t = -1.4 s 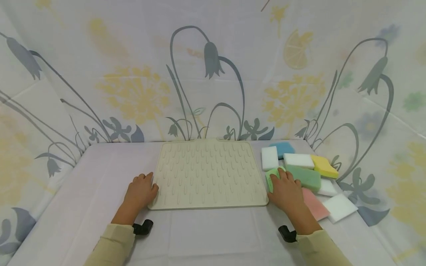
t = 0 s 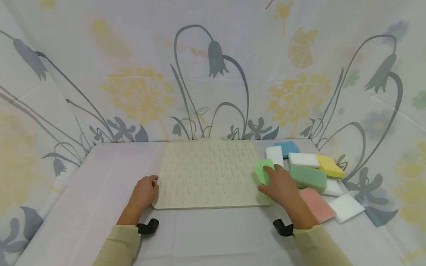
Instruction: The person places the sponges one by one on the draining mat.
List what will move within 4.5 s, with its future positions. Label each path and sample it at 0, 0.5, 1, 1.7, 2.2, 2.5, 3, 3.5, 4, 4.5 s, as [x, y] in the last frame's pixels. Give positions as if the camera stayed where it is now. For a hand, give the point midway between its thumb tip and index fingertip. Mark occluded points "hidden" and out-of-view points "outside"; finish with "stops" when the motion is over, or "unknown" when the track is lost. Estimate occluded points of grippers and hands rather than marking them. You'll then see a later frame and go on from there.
light green sponge: [265, 171] [249, 168] [234, 166] [218, 164] [207, 161] [203, 158] [195, 155] [187, 153] [181, 153] [177, 154]
right hand: [265, 175] [249, 171] [234, 169] [218, 164] [207, 161] [203, 158] [195, 155] [188, 152] [182, 152] [179, 152]

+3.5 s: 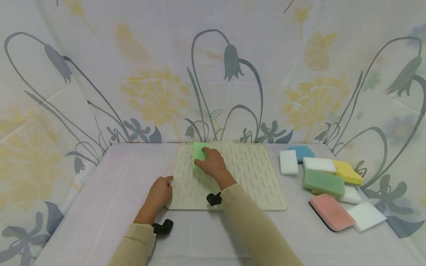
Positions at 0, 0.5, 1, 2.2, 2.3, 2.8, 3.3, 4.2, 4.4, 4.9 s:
light green sponge: [200, 154] [194, 154] [190, 156] [187, 158] stops
right hand: [201, 154] [195, 153] [192, 153] [187, 160] [187, 160] [191, 154] [207, 151] [236, 154] [243, 155] [260, 157]

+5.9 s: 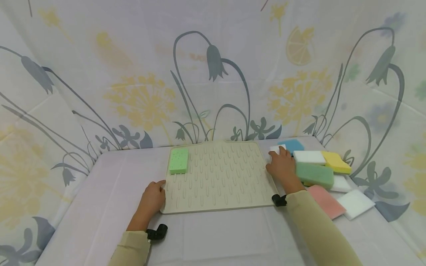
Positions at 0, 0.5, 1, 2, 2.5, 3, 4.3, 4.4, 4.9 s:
white sponge: [279, 156] [279, 156] [279, 156] [270, 156] [260, 160] [249, 162] [215, 172] [213, 173] [203, 178]
right hand: [271, 157] [273, 159] [273, 159] [264, 159] [256, 162] [245, 165] [213, 176] [211, 177] [201, 182]

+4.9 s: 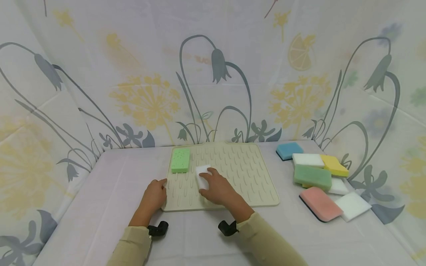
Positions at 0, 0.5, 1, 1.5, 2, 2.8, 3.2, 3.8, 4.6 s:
white sponge: [204, 177] [193, 181] [185, 183] [180, 185] stops
right hand: [202, 181] [192, 185] [182, 188] [177, 189] [178, 192] [178, 191] [179, 189] [194, 181] [227, 174]

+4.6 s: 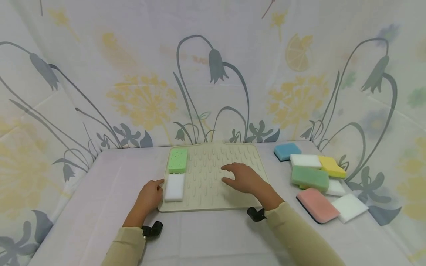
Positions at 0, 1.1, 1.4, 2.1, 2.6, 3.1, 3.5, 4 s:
right hand: [224, 174] [262, 167] [272, 168] [294, 170] [304, 178] [309, 179] [309, 179] [303, 175]

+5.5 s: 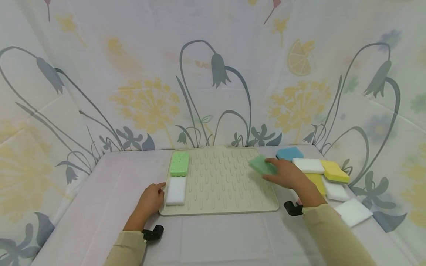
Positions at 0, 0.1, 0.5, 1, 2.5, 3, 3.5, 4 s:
dark green sponge: [265, 168] [262, 167] [254, 165] [243, 165] [219, 163] [213, 160] [207, 160] [205, 159]
right hand: [266, 168] [263, 168] [254, 166] [244, 165] [221, 162] [215, 160] [210, 159] [207, 160]

